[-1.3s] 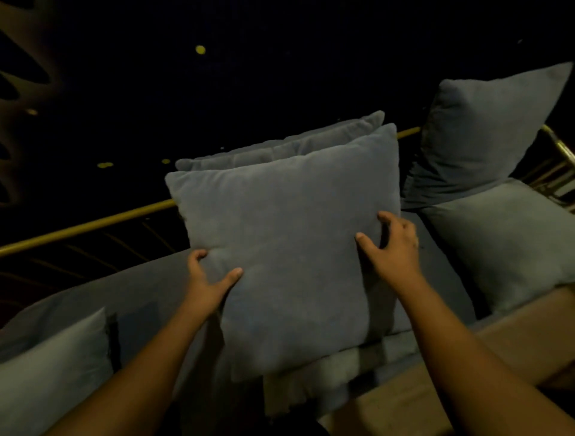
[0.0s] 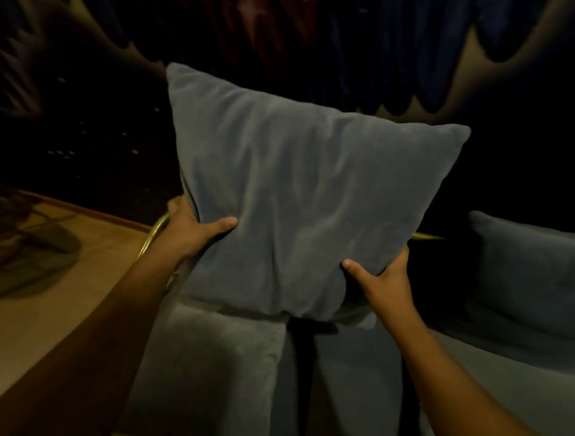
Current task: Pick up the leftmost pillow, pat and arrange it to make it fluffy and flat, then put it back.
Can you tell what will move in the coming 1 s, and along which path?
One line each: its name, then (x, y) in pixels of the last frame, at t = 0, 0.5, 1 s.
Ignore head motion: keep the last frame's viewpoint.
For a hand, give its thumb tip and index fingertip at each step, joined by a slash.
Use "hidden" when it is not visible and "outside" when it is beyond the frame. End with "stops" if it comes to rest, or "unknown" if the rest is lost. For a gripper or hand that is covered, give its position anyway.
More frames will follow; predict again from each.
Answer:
blue-gray square pillow: (301, 205) (241, 191) (237, 201)
left hand: (240, 218)/(202, 187) (198, 216)/(175, 203) (222, 181)/(200, 156)
right hand: (344, 260)/(391, 228) (269, 234)/(297, 216) (261, 184)/(276, 155)

